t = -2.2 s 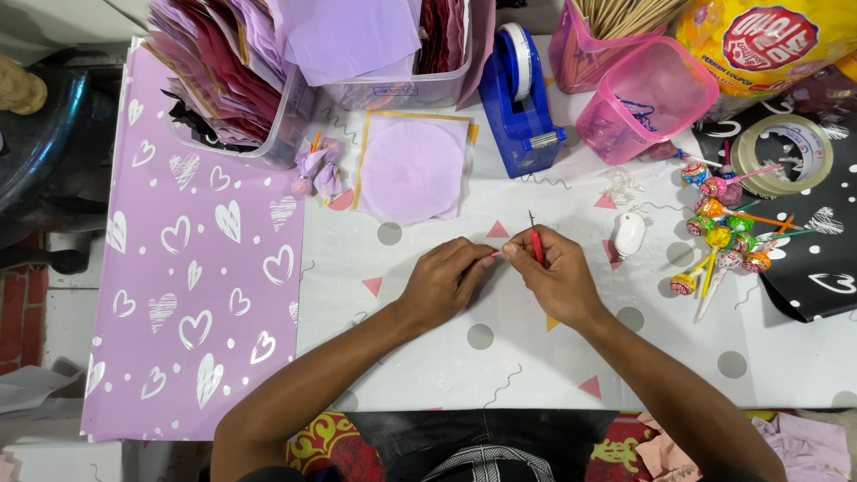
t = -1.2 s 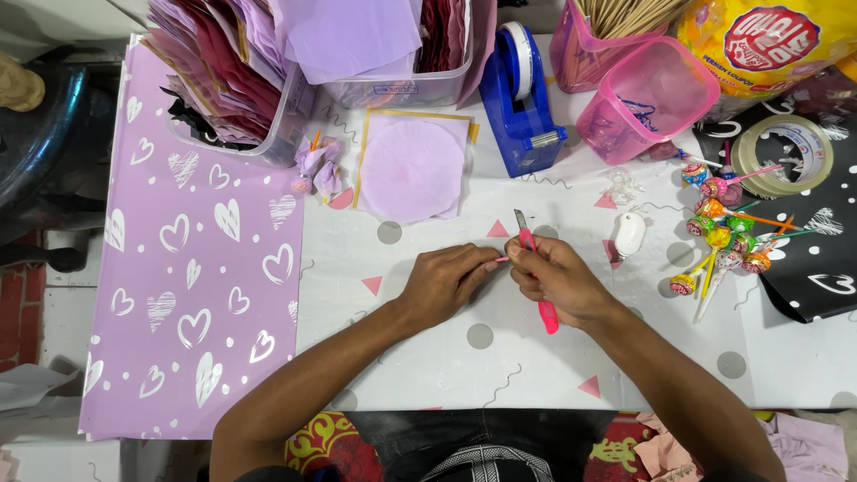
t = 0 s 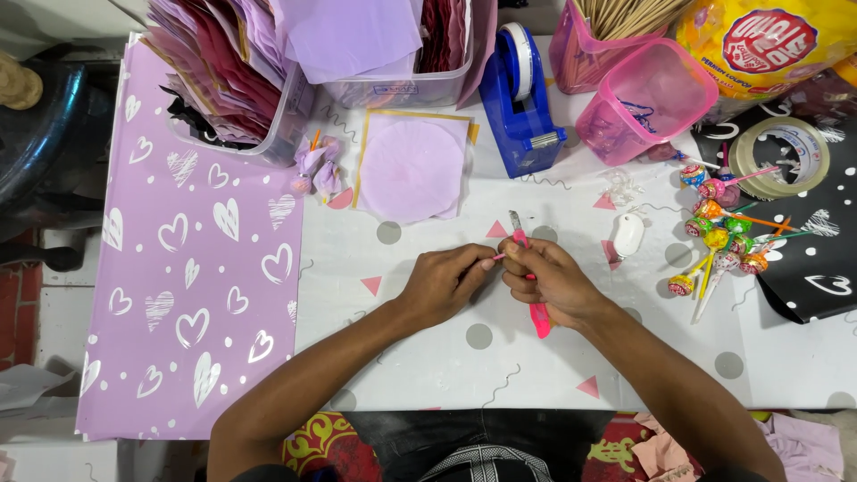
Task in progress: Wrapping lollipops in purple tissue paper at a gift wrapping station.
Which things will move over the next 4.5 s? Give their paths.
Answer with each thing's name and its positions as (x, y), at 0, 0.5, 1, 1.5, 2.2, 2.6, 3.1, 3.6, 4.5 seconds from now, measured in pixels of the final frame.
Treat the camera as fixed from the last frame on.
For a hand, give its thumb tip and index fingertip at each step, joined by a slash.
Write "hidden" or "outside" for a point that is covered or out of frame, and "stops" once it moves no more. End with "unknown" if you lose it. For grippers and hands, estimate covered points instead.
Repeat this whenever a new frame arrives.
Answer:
pink craft knife: (530, 277) (523, 246) (507, 260) (495, 250) (497, 252) (498, 252) (530, 250) (531, 249) (531, 280)
pink lollipop: (495, 258) (484, 249) (480, 252) (481, 248) (482, 247) (483, 246) (487, 253) (495, 258) (491, 274)
left hand: (488, 261)/(500, 257) (475, 253)/(489, 263) (473, 258)/(489, 259) (479, 252)/(480, 268) (483, 252)/(479, 271) (483, 252)/(476, 272) (480, 259)/(484, 259) (487, 264)/(494, 264) (480, 262)/(495, 270)
right hand: (505, 245)/(513, 262) (530, 249)/(511, 253) (496, 257)/(494, 250) (493, 255)/(487, 241) (497, 255)/(489, 238) (499, 254)/(490, 236) (502, 258)/(499, 239) (510, 253)/(503, 251) (501, 269)/(506, 281)

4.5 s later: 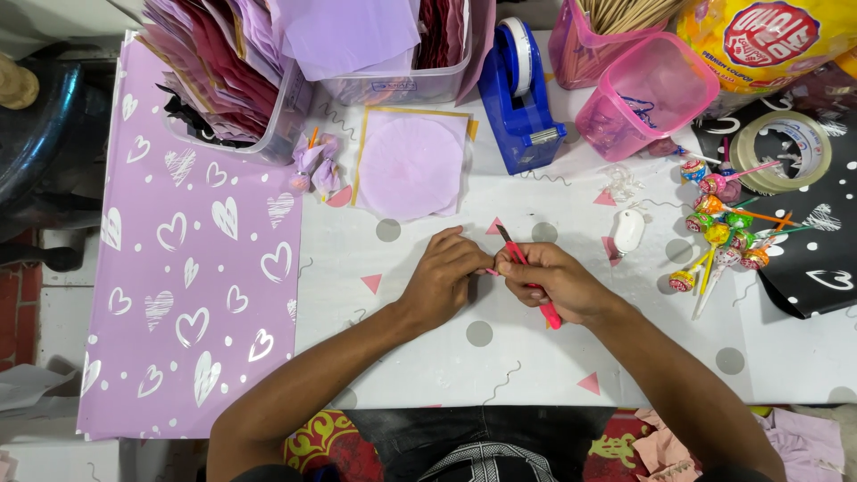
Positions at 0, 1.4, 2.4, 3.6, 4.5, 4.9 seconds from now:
pink craft knife: (530, 277) (638, 186) (567, 205) (573, 225) stops
pink lollipop: (490, 272) (462, 231) (460, 228) (482, 215) (496, 227) (484, 219)
round purple tissue paper: (411, 166) (411, 166) (411, 166) (419, 164) (476, 217) (477, 214)
left hand: (479, 260)/(495, 268) (464, 228)/(458, 239) (456, 231)/(470, 217) (411, 189)/(382, 156) (437, 236)/(465, 199) (441, 225)/(465, 203)
right hand: (501, 267)/(505, 278) (623, 189)/(629, 183) (555, 209)/(569, 182) (516, 236)/(513, 242) stops

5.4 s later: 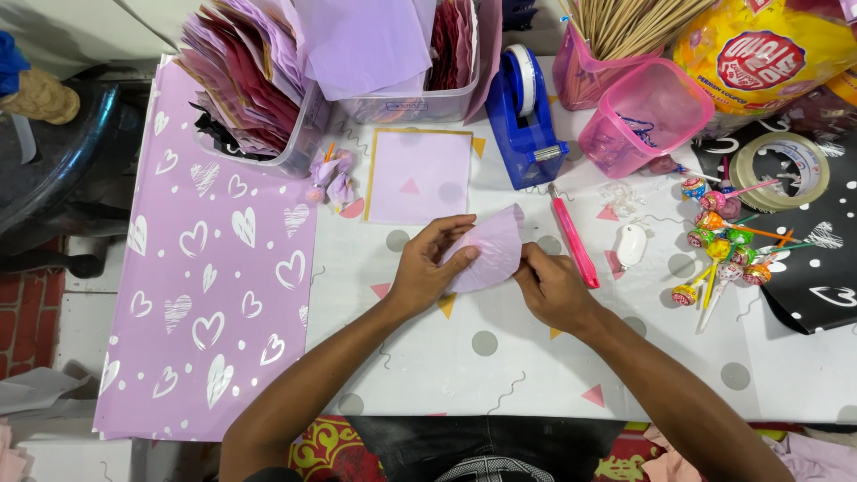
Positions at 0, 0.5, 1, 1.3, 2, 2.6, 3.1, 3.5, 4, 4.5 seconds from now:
pink lollipop: (487, 244) (487, 256) (488, 251) hidden hidden hidden hidden hidden (471, 272) (471, 272)
round purple tissue paper: (485, 250) (490, 239) (483, 244) (484, 246) (477, 248) (484, 253) (484, 255) (489, 270) (481, 277) (483, 276)
left hand: (476, 250)/(471, 218) (483, 263)/(475, 225) (461, 234)/(481, 213) (477, 259)/(474, 226) (482, 259)/(470, 237) (489, 265)/(477, 243) (488, 262)/(480, 237) (481, 258)/(489, 246) (505, 278)/(504, 264) (491, 271)/(511, 270)
right hand: (518, 262)/(512, 267) (508, 266)/(503, 271) (513, 260)/(508, 267) (513, 261)/(509, 266) (501, 262)/(502, 243) (498, 273)/(495, 273) (495, 268)/(495, 275) (496, 278)/(496, 287) (490, 281)/(490, 281) (489, 287)/(491, 285)

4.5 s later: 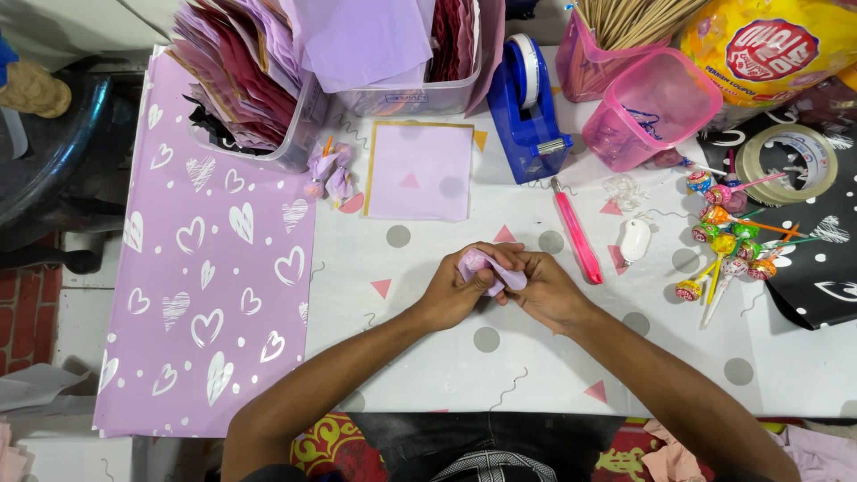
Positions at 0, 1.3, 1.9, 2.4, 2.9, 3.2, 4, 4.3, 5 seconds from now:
pink lollipop: (474, 266) (498, 225) (498, 219) (500, 224) (513, 234) (511, 233) (514, 234) (512, 230) (524, 229)
round purple tissue paper: (486, 270) (498, 225) (498, 221) (500, 225) (513, 236) (511, 236) (514, 236) (511, 230) (522, 229)
left hand: (496, 265)/(515, 264) (519, 225)/(518, 229) (503, 227)/(509, 213) (506, 233)/(504, 226) (509, 248)/(500, 249) (511, 243)/(507, 249) (508, 230)/(514, 254) (509, 235)/(513, 246) (514, 231)/(521, 252)
right hand: (492, 281)/(494, 279) (528, 226)/(514, 222) (515, 223)/(506, 206) (506, 233)/(508, 210) (506, 237)/(511, 224) (509, 235)/(510, 220) (518, 237)/(510, 220) (510, 246)/(515, 214) (525, 231)/(522, 213)

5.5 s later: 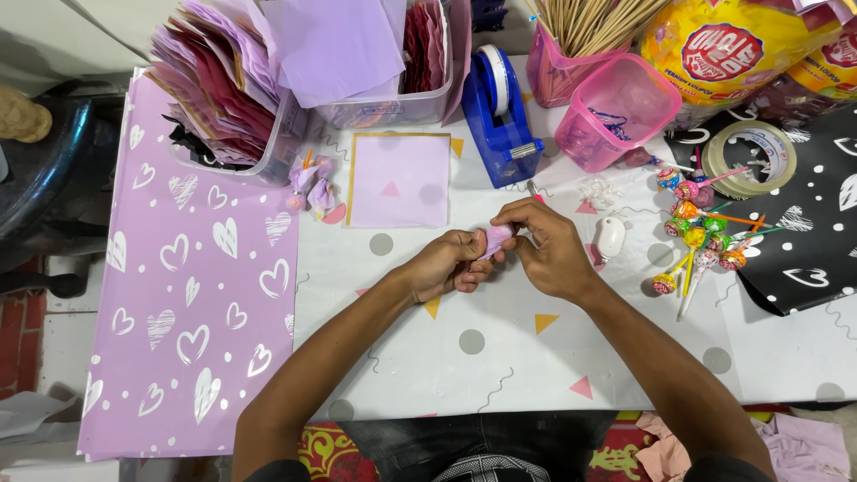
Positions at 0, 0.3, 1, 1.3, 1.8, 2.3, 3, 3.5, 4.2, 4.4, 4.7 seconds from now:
left hand: (488, 227)/(487, 257) (490, 230)/(486, 259) (491, 239)/(491, 242) (493, 236)/(494, 253) (490, 235)/(495, 267) (492, 237)/(500, 243) (497, 246)/(496, 268) (499, 239)/(512, 245) (495, 246)/(494, 269) (494, 246)/(495, 268) (493, 235)/(497, 251)
right hand: (504, 235)/(496, 223) (507, 240)/(499, 231) (502, 232)/(491, 210) (507, 232)/(493, 227) (508, 233)/(493, 237) (502, 231)/(496, 210) (513, 239)/(503, 232) (520, 241)/(508, 205) (506, 239)/(491, 233) (507, 236)/(492, 230) (504, 236)/(499, 208)

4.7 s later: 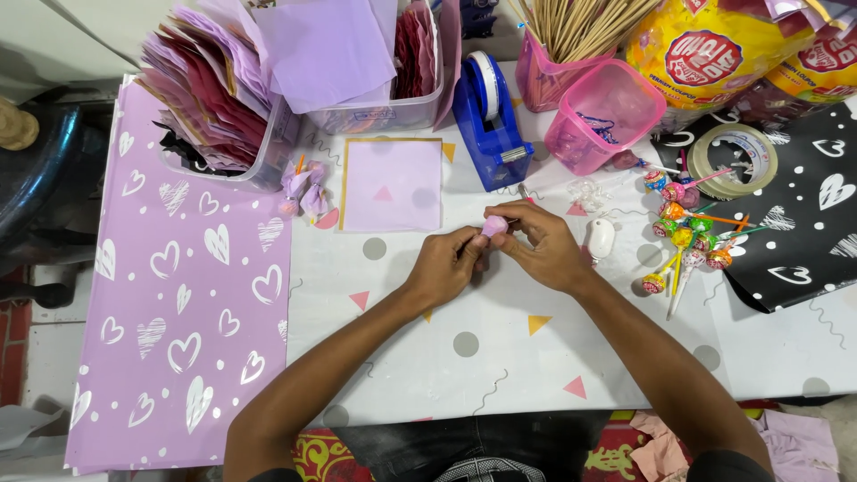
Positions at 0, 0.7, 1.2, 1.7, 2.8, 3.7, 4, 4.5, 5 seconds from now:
small purple twist tie: hidden hidden hidden hidden hidden (514, 197) (513, 222) (489, 225) (487, 220)
left hand: (485, 237)/(490, 252) (487, 243)/(487, 267) (481, 240)/(491, 254) (492, 241)/(501, 257) (491, 231)/(500, 247) (483, 227)/(496, 241) (491, 230)/(501, 240) (497, 233)/(504, 233) (492, 231)/(496, 220)
right hand: (496, 237)/(491, 210) (501, 238)/(486, 231) (584, 164)/(572, 166) (608, 124)/(599, 143) (609, 128)/(604, 122) (522, 208)/(515, 199) (509, 229)/(505, 217) (511, 231)/(524, 202) (509, 231)/(523, 205)

